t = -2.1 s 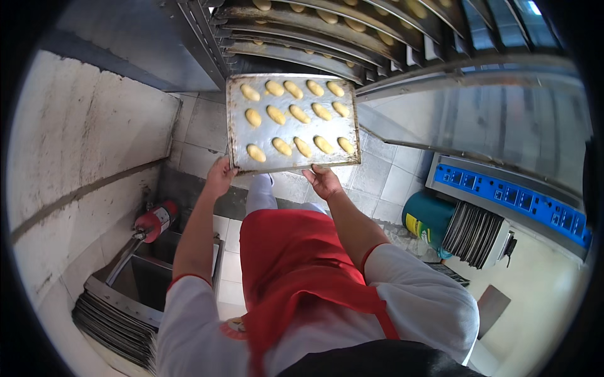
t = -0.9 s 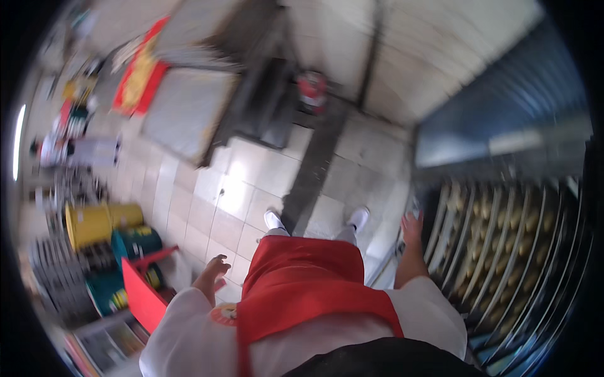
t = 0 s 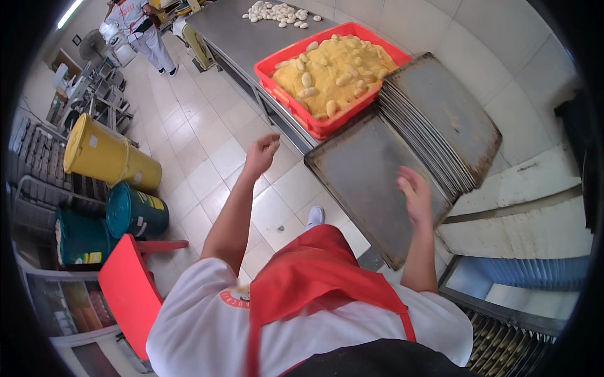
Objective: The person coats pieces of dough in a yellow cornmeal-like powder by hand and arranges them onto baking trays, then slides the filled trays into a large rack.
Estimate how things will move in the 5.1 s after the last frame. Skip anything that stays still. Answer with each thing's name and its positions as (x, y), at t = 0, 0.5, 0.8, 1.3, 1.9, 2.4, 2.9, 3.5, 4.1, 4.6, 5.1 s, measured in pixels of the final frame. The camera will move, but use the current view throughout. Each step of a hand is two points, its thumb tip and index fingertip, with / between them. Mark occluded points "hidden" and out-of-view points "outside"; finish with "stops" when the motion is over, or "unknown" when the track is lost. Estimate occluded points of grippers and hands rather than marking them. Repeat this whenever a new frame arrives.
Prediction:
handful of oval dough pieces: hidden (305, 64) (302, 63) (310, 65) (346, 97) (392, 143) hidden hidden hidden hidden hidden
handful of oval dough pieces: hidden (312, 96) (314, 90) (327, 78) (395, 138) (422, 169) (436, 198) hidden hidden hidden hidden
left hand: (279, 144)/(279, 138) (307, 69)/(301, 62) (299, 67)/(304, 62) (305, 66)/(312, 62) (350, 88)/(357, 91) (397, 140)/(394, 139) (416, 180)/(418, 172) (332, 80)/(337, 88) (265, 59)/(272, 63) (273, 51)/(278, 55) (276, 55)/(282, 60)
right hand: (402, 179)/(403, 169) (311, 96)/(320, 100) (314, 90)/(325, 89) (324, 82)/(331, 76) (392, 131)/(398, 134) (413, 167)/(419, 168) (428, 198)/(439, 196) (430, 201)/(437, 195) (416, 182)/(421, 178) (409, 176)/(418, 172) (403, 164)/(409, 165)

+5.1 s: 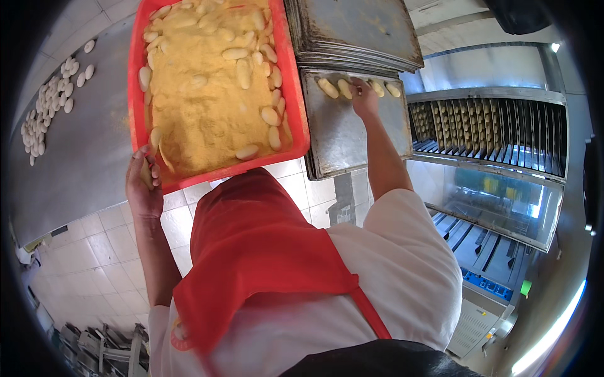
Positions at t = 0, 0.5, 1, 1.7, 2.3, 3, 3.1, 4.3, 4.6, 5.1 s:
handful of oval dough pieces: hidden hidden hidden hidden (196, 98) (176, 68) (186, 72) (332, 119) (361, 109) hidden
handful of oval dough pieces: hidden hidden hidden hidden (246, 62) (258, 64) (258, 63) (378, 114) (379, 109) (396, 111)
left hand: (138, 152)/(146, 145) (178, 135)/(176, 112) (179, 21)/(166, 8) (194, 97)/(195, 73) (196, 105)/(197, 85) (185, 60)/(173, 60) (190, 63)/(175, 62) (341, 113)/(327, 108) (369, 114)/(362, 103) (381, 117)/(378, 108)
right hand: (349, 86)/(350, 80) (279, 104)/(279, 82) (205, 22)/outside (224, 78)/(222, 53) (240, 72)/(235, 54) (240, 78)/(253, 60) (241, 75)/(254, 56) (375, 112)/(367, 108) (378, 114)/(380, 103) (395, 115)/(400, 110)

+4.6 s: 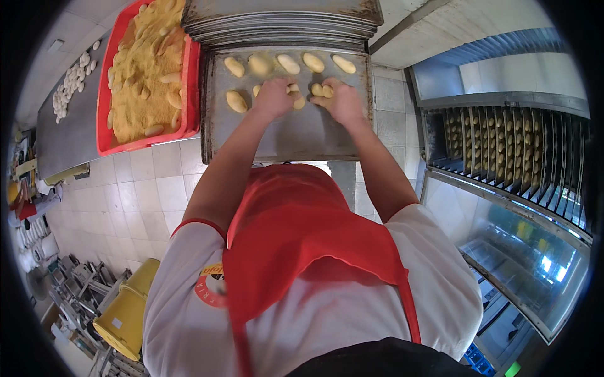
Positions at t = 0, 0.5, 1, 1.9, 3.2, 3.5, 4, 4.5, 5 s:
handful of oval dough pieces: (322, 90) (350, 95) hidden hidden hidden hidden hidden hidden hidden
handful of oval dough pieces: hidden hidden hidden (118, 74) (110, 144) (193, 146) (246, 139) hidden hidden
handful of oval dough pieces: hidden hidden hidden (150, 65) (162, 76) (279, 106) (328, 126) (355, 122) hidden
left hand: (300, 95)/(297, 84) (322, 100)/(320, 90) (190, 77)/(185, 71) (119, 75)/(114, 70) (107, 137)/(114, 127) (197, 149)/(204, 136) (251, 132)/(250, 127) (293, 131)/(281, 115) (299, 127)/(283, 114)
right hand: (318, 97)/(326, 84) (348, 100)/(355, 92) (305, 80)/(317, 70) (147, 75)/(153, 65) (152, 74)/(161, 67) (267, 109)/(272, 101) (315, 136)/(317, 119) (347, 128)/(353, 117) (335, 130)/(342, 121)

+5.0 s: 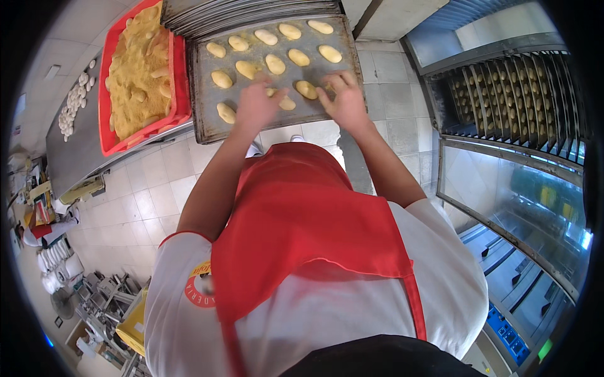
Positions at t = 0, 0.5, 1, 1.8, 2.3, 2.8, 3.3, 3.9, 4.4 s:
metal baking tray: (274, 75) (274, 75) (274, 75) (266, 75) (288, 70) (383, 89) (445, 120) (445, 110) (448, 107)
left hand: (285, 92)/(267, 82) (222, 108)/(207, 98) (184, 127)/(171, 116) (211, 129)/(201, 121) (210, 127)/(212, 117) (310, 167)/(304, 139) (397, 125)/(403, 110) (415, 83)/(420, 79) (427, 76)/(426, 65)
right hand: (322, 88)/(326, 78) (294, 96)/(293, 80) (233, 112)/(237, 107) (310, 73)/(319, 63) (380, 90)/(379, 86) (441, 138)/(435, 130) (448, 159)/(447, 153) (435, 131)/(432, 130) (452, 119)/(449, 116)

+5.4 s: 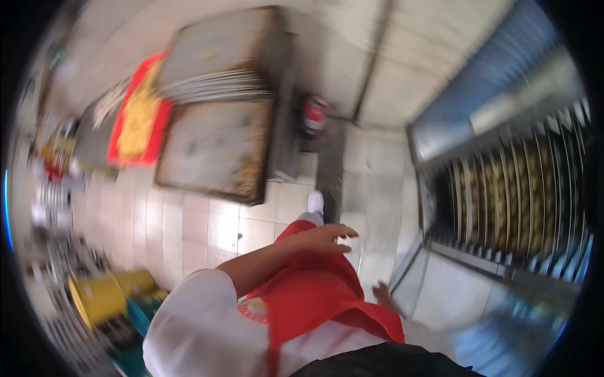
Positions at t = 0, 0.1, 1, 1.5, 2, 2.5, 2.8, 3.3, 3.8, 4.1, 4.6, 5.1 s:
handful of oval dough pieces: hidden hidden hidden hidden hidden hidden hidden (131, 115) (124, 126) (120, 132) (124, 136) (126, 134)
handful of oval dough pieces: hidden hidden hidden hidden hidden hidden hidden (156, 104) (160, 122) (155, 133) (145, 143) (139, 148)
left hand: (348, 251)/(356, 236) (339, 247)/(349, 229) (127, 159)/(120, 144) (153, 102)/(149, 79) (159, 70)/(172, 69) (131, 116)/(138, 102) (128, 125)/(133, 117) (131, 120)/(134, 112) (126, 153)/(132, 149) (119, 133)/(123, 131) (123, 126)/(127, 125) (126, 129)/(125, 129)
right hand: (370, 288)/(376, 281) (382, 281)/(390, 273) (147, 141)/(149, 118) (161, 98)/(162, 78) (164, 64)/(184, 60) (139, 106)/(146, 94) (152, 130)/(154, 117) (149, 110)/(157, 102) (155, 130)/(162, 121) (150, 138)/(153, 128) (138, 145)/(142, 140) (148, 126)/(149, 126)

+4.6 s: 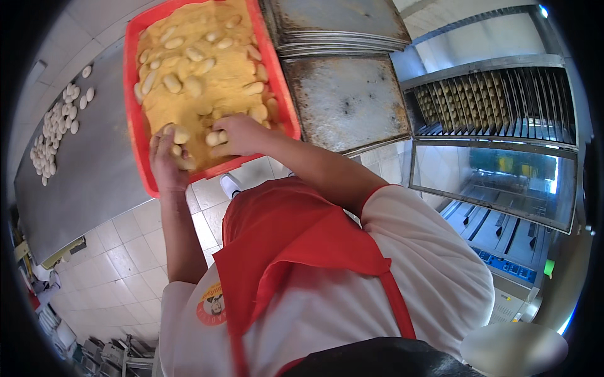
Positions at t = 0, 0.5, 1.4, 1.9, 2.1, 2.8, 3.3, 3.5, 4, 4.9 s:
handful of oval dough pieces: (178, 145) (165, 146) (166, 145) (159, 148) (159, 148) (155, 152) (155, 150) (157, 148) (152, 152) (155, 153)
handful of oval dough pieces: (217, 141) (207, 155) hidden hidden hidden hidden hidden hidden hidden hidden
left hand: (168, 129)/(174, 125) (162, 137)/(153, 139) (166, 139)/(157, 135) (161, 139)/(154, 137) (161, 140)/(154, 138) (160, 143)/(153, 140) (158, 142)/(152, 140) (160, 140)/(154, 138) (159, 142)/(152, 141) (157, 146)/(148, 146)
right hand: (218, 148)/(218, 136) (210, 114)/(208, 113) (315, 65)/(316, 62) (355, 101)/(356, 98) (360, 95)/(362, 88) (221, 110)/(219, 100) (257, 99)/(257, 88) (378, 84)/(381, 79) (402, 108)/(401, 106) (376, 79)/(374, 78)

